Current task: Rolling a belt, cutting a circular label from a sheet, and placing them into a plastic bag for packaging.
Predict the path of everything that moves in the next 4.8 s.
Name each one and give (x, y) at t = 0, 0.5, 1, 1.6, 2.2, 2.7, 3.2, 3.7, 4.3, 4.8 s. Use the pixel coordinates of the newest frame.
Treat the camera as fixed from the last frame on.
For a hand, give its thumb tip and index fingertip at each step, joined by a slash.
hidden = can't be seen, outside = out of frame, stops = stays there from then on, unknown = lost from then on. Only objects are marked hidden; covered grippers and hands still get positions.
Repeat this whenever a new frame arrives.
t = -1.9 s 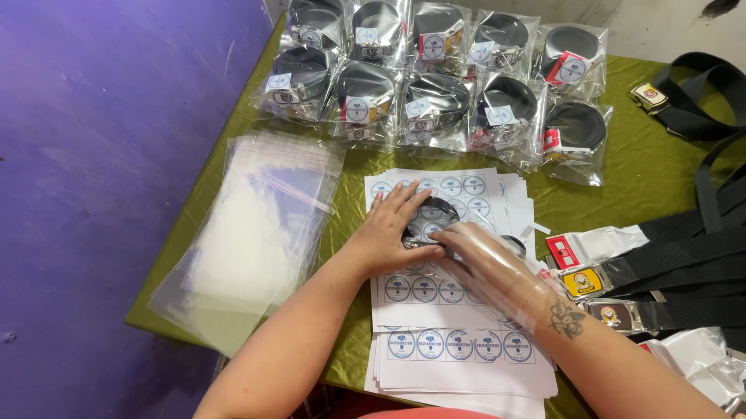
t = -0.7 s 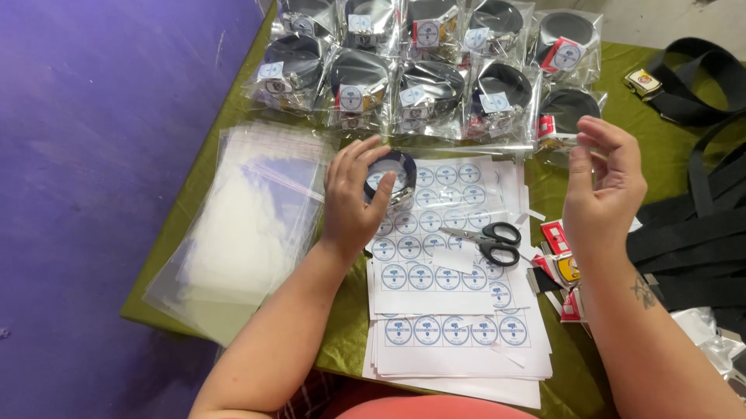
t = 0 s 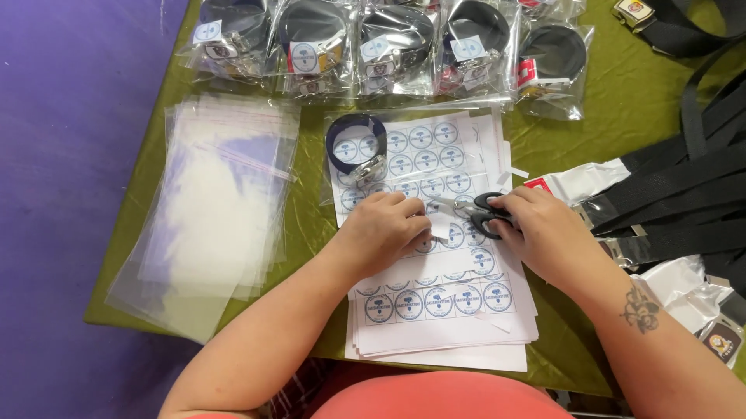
black-handled scissors: (472, 212) (512, 212) (530, 236) (536, 236) (500, 255) (510, 214) (507, 207) (551, 194) (511, 203) (455, 260)
small white paper scrap: (437, 230) (463, 231) (516, 269) hidden hidden hidden hidden hidden hidden hidden
strip of round blue labels: hidden hidden (440, 240) (440, 238) (436, 218) (431, 213) (443, 223) (464, 194) (427, 234) (372, 186)
left hand: (424, 232)/(423, 225) (443, 225)/(441, 227) (434, 282)/(434, 231) (430, 272)/(432, 220) (434, 252)/(421, 198) (427, 252)/(420, 209) (446, 235)/(440, 245) (453, 254)/(458, 224) (436, 227)/(442, 270) (393, 183)/(402, 226)
right hand: (500, 223)/(496, 205) (488, 237)/(497, 218) (534, 261)/(552, 250) (570, 256)/(567, 236) (513, 268)/(522, 265) (519, 232)/(523, 225) (489, 230)/(506, 214) (513, 220)/(532, 206) (491, 232)/(506, 218) (452, 283)/(454, 270)

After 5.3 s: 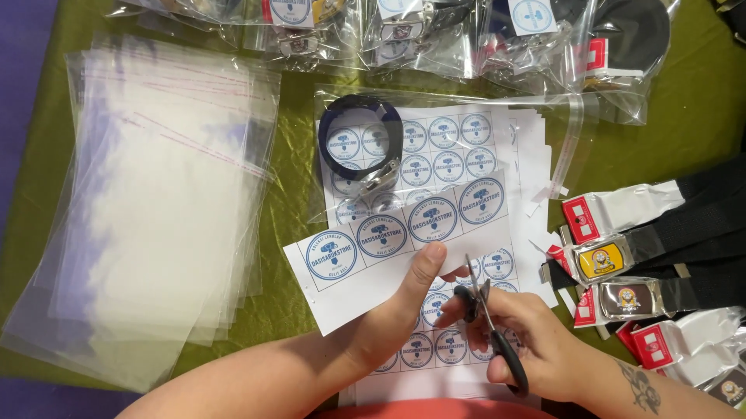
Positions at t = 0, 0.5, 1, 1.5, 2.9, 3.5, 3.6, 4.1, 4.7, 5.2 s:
black-handled scissors: (484, 314) (481, 317) (490, 315) (490, 313) (490, 310) (490, 310) (490, 310) (486, 302) (483, 299) (481, 297)
strip of round blue labels: (399, 250) (403, 249) (416, 256) (417, 252) (418, 254) (419, 253) (420, 253) (416, 253) stops
left hand: (433, 244)/(451, 264) (430, 241)/(433, 229) (453, 253)/(443, 315) (452, 250)/(460, 311) (457, 251)/(449, 314) (451, 248)/(453, 291) (453, 250)/(453, 302) (448, 248)/(467, 250) (444, 249)/(464, 226) (447, 253)/(468, 239)
right hand: (496, 370)/(446, 320) (494, 366)/(447, 329) (494, 353)/(452, 316) (494, 350)/(447, 301) (497, 350)/(443, 286) (497, 349)/(445, 283) (496, 348)/(445, 286) (485, 337)/(453, 306) (477, 326)/(471, 327) (472, 326)/(471, 326)

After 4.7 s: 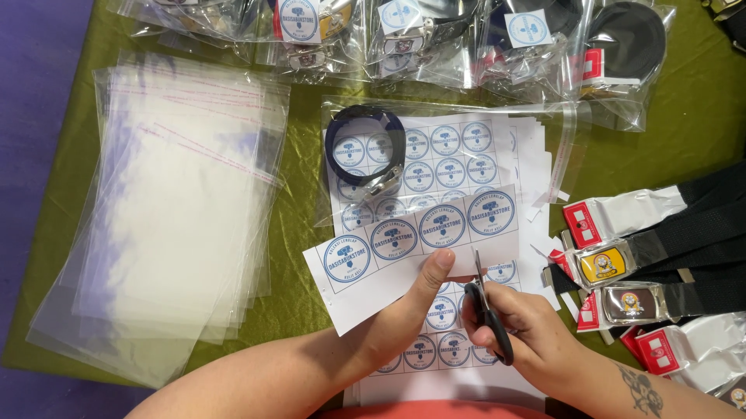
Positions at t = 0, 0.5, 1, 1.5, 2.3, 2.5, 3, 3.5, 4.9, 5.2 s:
strip of round blue labels: (414, 256) (413, 257) (413, 258) (413, 260) (416, 250) (417, 245) (422, 257) (423, 258) (425, 266) (426, 265)
left hand: (443, 250)/(464, 230) (446, 255)/(467, 242) (441, 250)/(452, 219) (447, 254)/(464, 235) (441, 246)/(466, 247) (439, 240)/(456, 245) (451, 250)/(457, 272) (453, 253)/(457, 263) (465, 253)/(473, 261) (470, 253)/(480, 266)
right hand: (478, 328)/(473, 329) (473, 328)/(473, 329) (471, 325)/(474, 328) (474, 330)/(474, 331) (486, 330)/(473, 336) (484, 328)/(468, 330) (487, 326)/(469, 329) (485, 324)/(478, 333) (488, 320)/(489, 338) (487, 320)/(485, 337)

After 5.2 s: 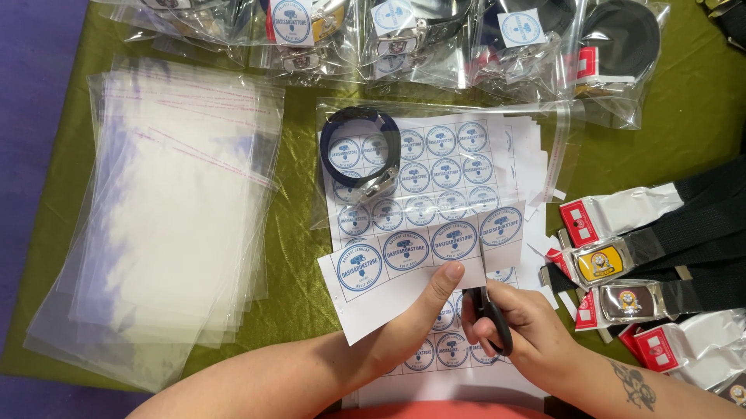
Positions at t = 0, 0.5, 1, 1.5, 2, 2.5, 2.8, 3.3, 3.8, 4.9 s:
black-handled scissors: (485, 291) (488, 294) (490, 292) (492, 291) (494, 291) (493, 291) (504, 282) (569, 219) (540, 244) (538, 247)
strip of round blue labels: (420, 268) (413, 275) (415, 276) (418, 277) (421, 278) (422, 279) (408, 256) (454, 263) (425, 248) (414, 261)
single round blue label: (502, 234) (506, 241) (506, 239) (508, 242) (509, 244) (507, 243) (486, 253) stops
left hand: (462, 256)/(474, 268) (469, 258)/(481, 280) (469, 264)/(482, 296) (472, 270)/(483, 312) (481, 271)/(490, 324) (475, 276)/(478, 341) (451, 251)/(469, 265) (503, 365)/(487, 348) (467, 290)/(453, 240) (479, 310)/(484, 296)
right hand: (482, 323)/(481, 339) (483, 322)/(489, 344) (485, 323)/(490, 340) (487, 321)/(488, 335) (487, 318)/(499, 341) (481, 309)/(489, 344) (496, 309)/(484, 309) (541, 235)/(535, 233) (516, 266)/(523, 259) (507, 261)/(516, 252)

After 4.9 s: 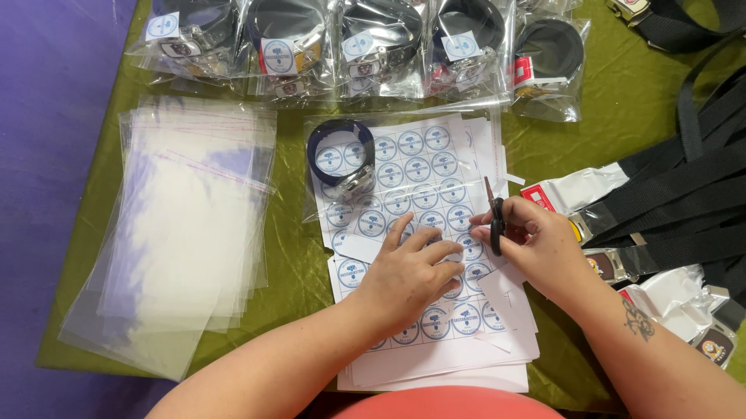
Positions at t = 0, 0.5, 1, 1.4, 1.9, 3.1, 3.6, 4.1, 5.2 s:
black-handled scissors: (495, 216) (497, 216) (492, 218) (500, 222) (474, 231) (491, 220) (494, 218) (481, 234) (547, 191)
single round blue label: (465, 248) (464, 247) (464, 247) (466, 246) (459, 247) (457, 247) (460, 246) (461, 247) (470, 227)
left hand: (455, 281)/(458, 267) (457, 279)/(455, 256) (454, 275)/(454, 259) (460, 252)/(460, 247) (450, 261)/(442, 221) (453, 265)/(450, 244) (449, 256)/(457, 237) (458, 261)/(448, 222) (444, 237)/(444, 242)
right hand: (470, 231)/(478, 224) (471, 231)/(478, 225) (469, 234)/(475, 225) (469, 237)/(479, 228) (467, 239)/(478, 227) (476, 245)/(484, 235) (474, 239)/(483, 230) (487, 250)/(484, 226) (513, 213)/(512, 209)

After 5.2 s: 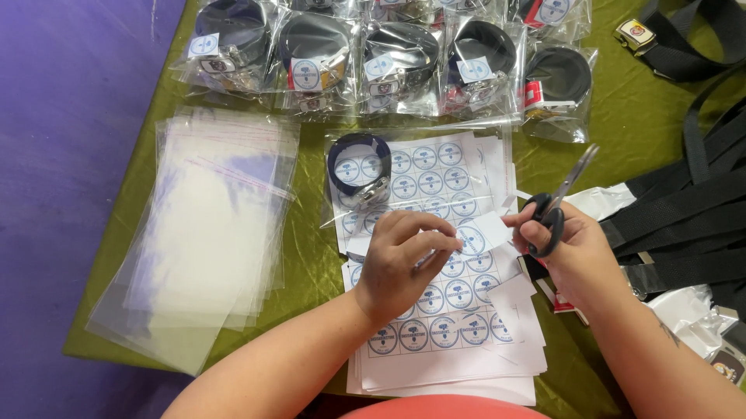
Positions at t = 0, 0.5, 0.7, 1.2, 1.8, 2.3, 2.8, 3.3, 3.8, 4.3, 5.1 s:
black-handled scissors: (555, 205) (552, 220) (526, 230) (466, 286) (465, 285) (465, 284) (464, 284) (463, 284) stops
single round blue label: (480, 236) (481, 243) (458, 233) (422, 216) (433, 230) (436, 234) (435, 234) (434, 233) (431, 230) stops
left hand: (455, 244)/(455, 248) (471, 269)/(465, 243) (452, 241)/(443, 246) (417, 226)/(406, 237) (433, 240)/(415, 245) stops
right hand: (522, 225)/(521, 222) (504, 242)/(520, 232) (490, 258)/(493, 247) (466, 313)/(442, 295) (461, 306)/(441, 292) (459, 304)/(440, 295) (458, 306)/(441, 295) (456, 305)/(443, 296) (454, 302)/(446, 298) (451, 297)/(448, 299) (448, 295)/(453, 302)

